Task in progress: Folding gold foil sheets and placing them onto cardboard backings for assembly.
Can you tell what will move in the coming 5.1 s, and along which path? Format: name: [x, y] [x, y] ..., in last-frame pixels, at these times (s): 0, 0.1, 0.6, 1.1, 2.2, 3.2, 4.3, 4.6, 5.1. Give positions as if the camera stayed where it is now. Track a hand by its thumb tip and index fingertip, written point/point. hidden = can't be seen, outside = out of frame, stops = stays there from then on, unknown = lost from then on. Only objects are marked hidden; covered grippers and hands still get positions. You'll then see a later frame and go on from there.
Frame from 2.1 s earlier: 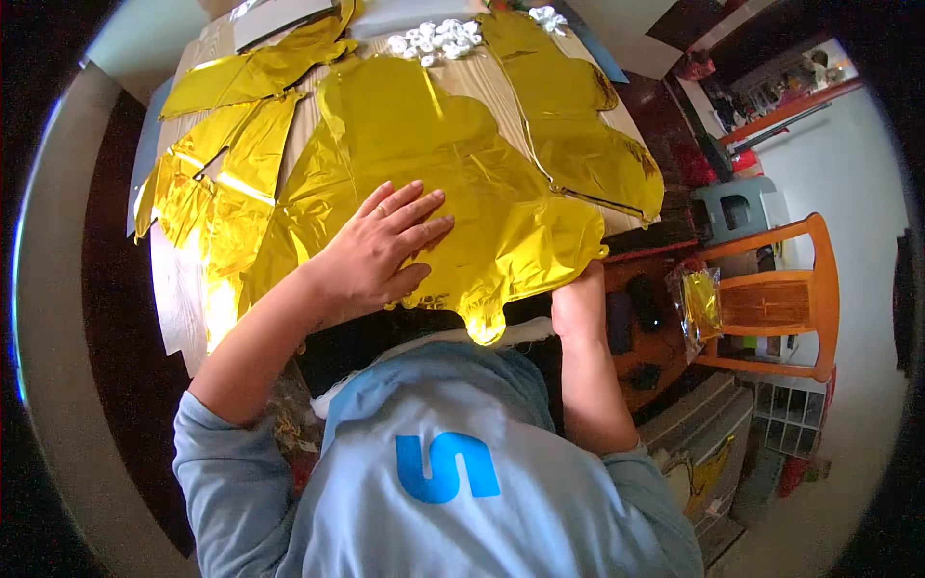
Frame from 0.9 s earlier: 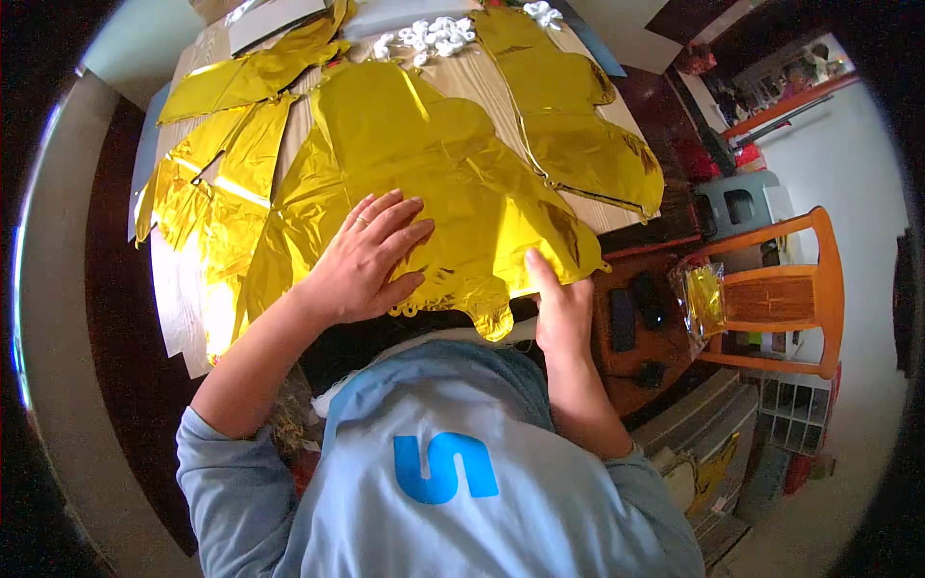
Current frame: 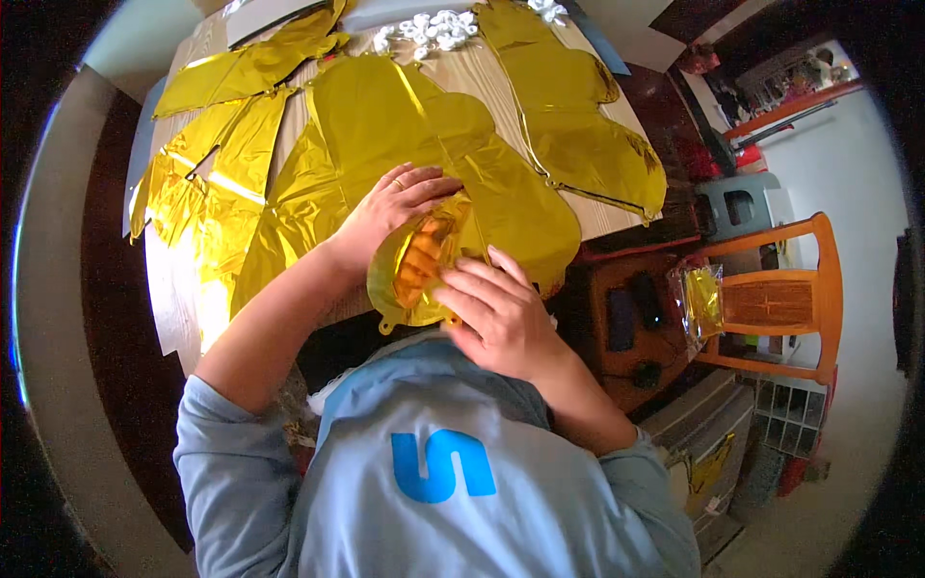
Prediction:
gold foil balloon sheet: [419, 181] [419, 181] [420, 181] [417, 183] [417, 182] [406, 178] [404, 175] [399, 175] [397, 176]
left hand: [436, 243]/[457, 199] [436, 244]/[458, 200] [429, 229]/[452, 193] [442, 231]/[464, 208] [442, 232]/[467, 210] [387, 224]/[393, 188] [415, 192]/[408, 150] stops
right hand: [454, 321]/[448, 291] [465, 320]/[455, 284] [473, 271]/[465, 228] [491, 273]/[471, 231] [508, 306]/[504, 299] [480, 288]/[462, 267] [467, 119]/[481, 113] [467, 109]/[468, 89] [420, 147]/[404, 124]

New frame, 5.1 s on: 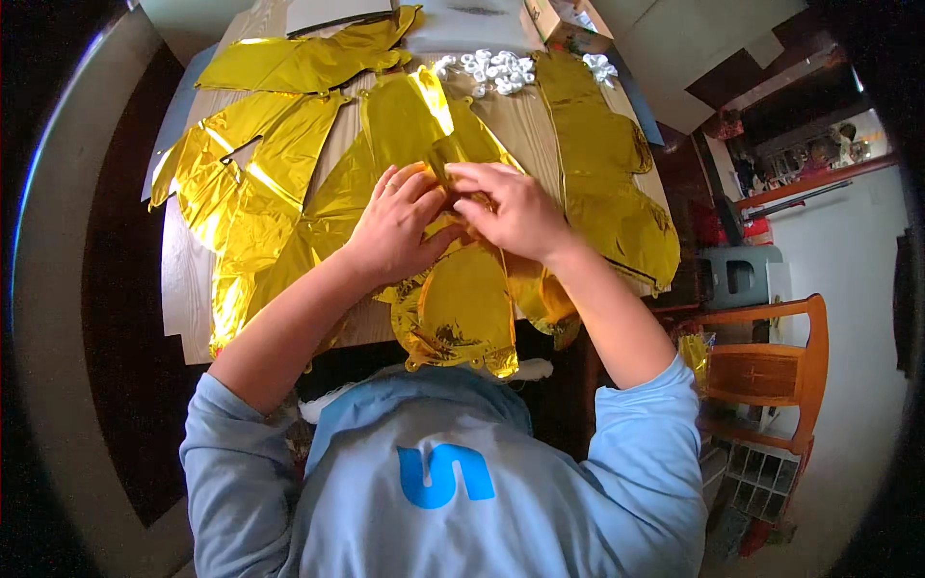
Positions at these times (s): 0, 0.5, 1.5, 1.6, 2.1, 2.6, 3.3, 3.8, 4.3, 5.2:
gold foil balloon sheet: [439, 212] [437, 212] [424, 220] [423, 220] [424, 220] [421, 222] [422, 220] [423, 218] [427, 223] [436, 234]
left hand: [452, 232]/[450, 191] [449, 225]/[449, 186] [388, 220]/[376, 177] [395, 213]/[392, 176] [396, 216]/[393, 179] [398, 220]/[394, 175] [408, 229]/[401, 166] [410, 225]/[403, 162] [408, 235]/[407, 174] [415, 275]/[419, 208]
right hand: [468, 190]/[458, 164] [481, 191]/[471, 159] [472, 204]/[464, 167] [471, 204]/[463, 168] [470, 192]/[456, 167] [465, 192]/[453, 161] [464, 198]/[454, 165] [464, 190]/[453, 161] [456, 373]/[447, 322] [528, 330]/[521, 329]

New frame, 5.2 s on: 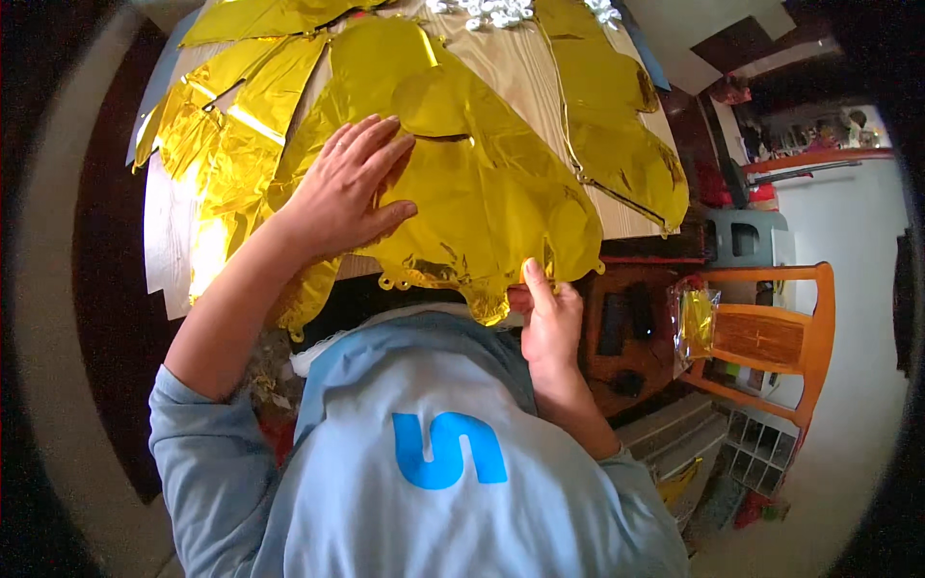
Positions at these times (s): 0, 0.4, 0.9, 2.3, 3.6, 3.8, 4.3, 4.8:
left hand: [404, 205]/[407, 134] [404, 203]/[407, 136] [417, 198]/[420, 123] [454, 192]/[464, 154] [437, 176]/[473, 136] [457, 188]/[492, 152] [460, 207]/[486, 181] [458, 206]/[484, 178]
right hand: [528, 265]/[520, 266] [528, 264]/[525, 253] [512, 265]/[506, 270] [528, 254]/[524, 246] [496, 237]/[487, 198] [500, 237]/[488, 198] [516, 267]/[506, 245] [518, 277]/[513, 263]

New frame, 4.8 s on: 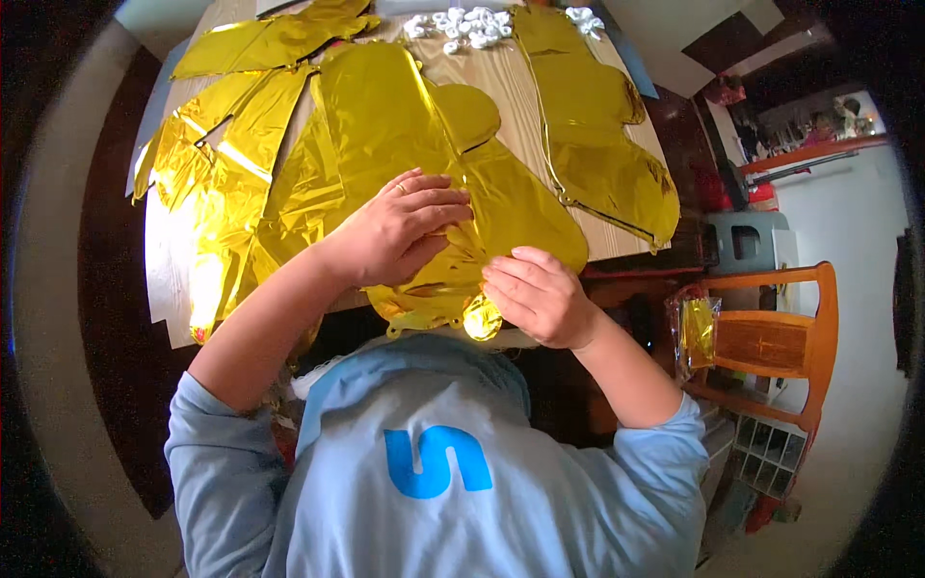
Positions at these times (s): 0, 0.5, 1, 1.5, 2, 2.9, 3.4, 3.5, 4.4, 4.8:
gold foil balloon sheet: [413, 179] [401, 174] [406, 173] [398, 171] [398, 171] [393, 178] [394, 176] [394, 177] [405, 176] [411, 172]
left hand: [440, 237]/[464, 207] [411, 206]/[412, 166] [405, 209]/[412, 163] [407, 210]/[412, 162] [362, 194]/[360, 152] [412, 139]/[420, 107] [407, 124]/[423, 102] [408, 124]/[423, 101] [408, 208]/[405, 143] [409, 210]/[407, 148]
right hand: [501, 305]/[496, 291] [505, 292]/[490, 277] [473, 115]/[497, 106] [449, 115]/[442, 97] [436, 149]/[423, 115] [431, 153]/[422, 116] [452, 175]/[434, 144] [459, 188]/[441, 158] [483, 181]/[468, 142] [581, 269]/[579, 286]

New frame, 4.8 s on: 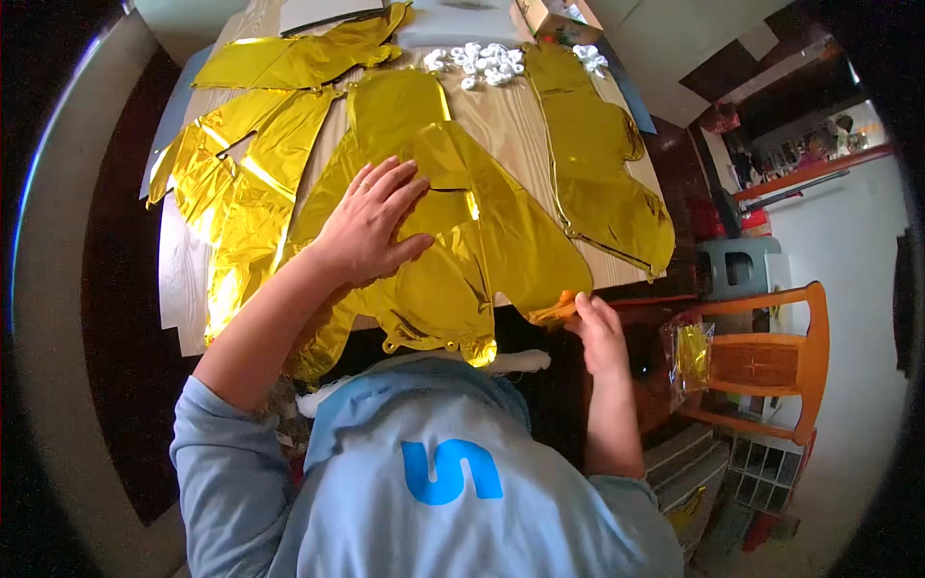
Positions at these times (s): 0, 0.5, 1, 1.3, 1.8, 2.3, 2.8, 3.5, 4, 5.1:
gold foil balloon sheet: [426, 202] [406, 213] [409, 213] [406, 213] [406, 213] [393, 226] [392, 235] [412, 218] [412, 214] [409, 210]
left hand: [424, 238]/[423, 180] [408, 234]/[418, 179] [403, 219]/[415, 173] [436, 181]/[448, 145] [452, 176]/[462, 146] [323, 335]/[342, 344] [303, 347]/[306, 333] [377, 266]/[378, 211] [373, 261]/[377, 206] [355, 169]/[352, 131]
right hand: [582, 295]/[579, 312] [457, 293]/[449, 276] [450, 212]/[451, 166] [448, 221]/[450, 167] [459, 292]/[461, 223] [463, 290]/[460, 230] [463, 264]/[453, 231] [472, 257]/[455, 225] [394, 322]/[383, 290] [381, 306]/[368, 275]

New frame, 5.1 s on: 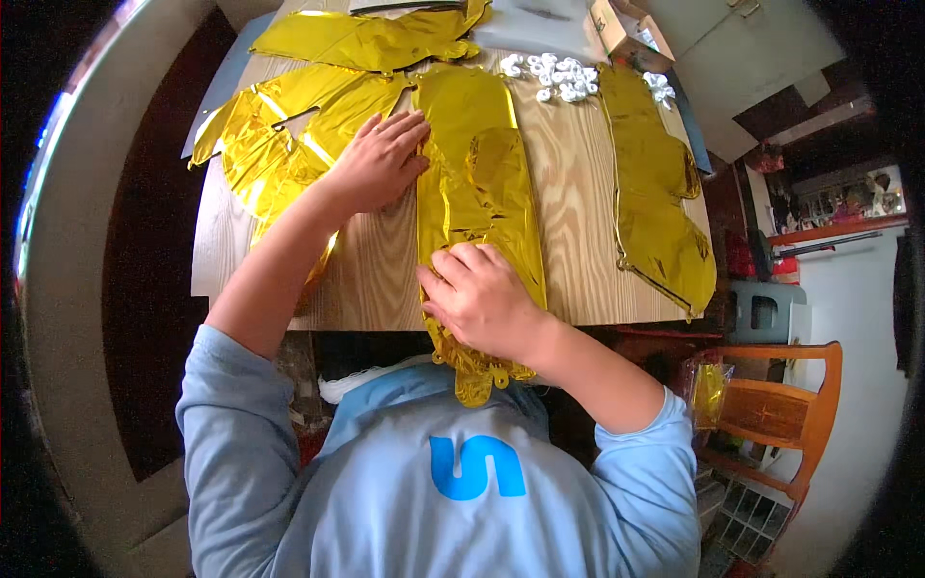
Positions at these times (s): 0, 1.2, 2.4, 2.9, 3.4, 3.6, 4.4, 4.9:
gold foil balloon sheet: [478, 217] [482, 203] [473, 163] [469, 166] [477, 180] stops
cardboard backing card: [397, 3] [397, 3] outside outside outside [514, 36] [518, 140] [518, 143]
left hand: [422, 162]/[424, 122] [407, 99]/[398, 69] [372, 19]/[382, 14] [374, 8]/[372, 7] [416, 21]/[427, 2] [431, 91]/[451, 62] [419, 132]/[473, 140] [442, 141]/[475, 140]
right hand: [433, 307]/[425, 274] [514, 201]/[519, 158] [509, 214]/[512, 174] [507, 214]/[510, 173] [634, 31]/[573, 41] [584, 66]/[578, 59] [589, 192]/[575, 169] [590, 197]/[575, 175]

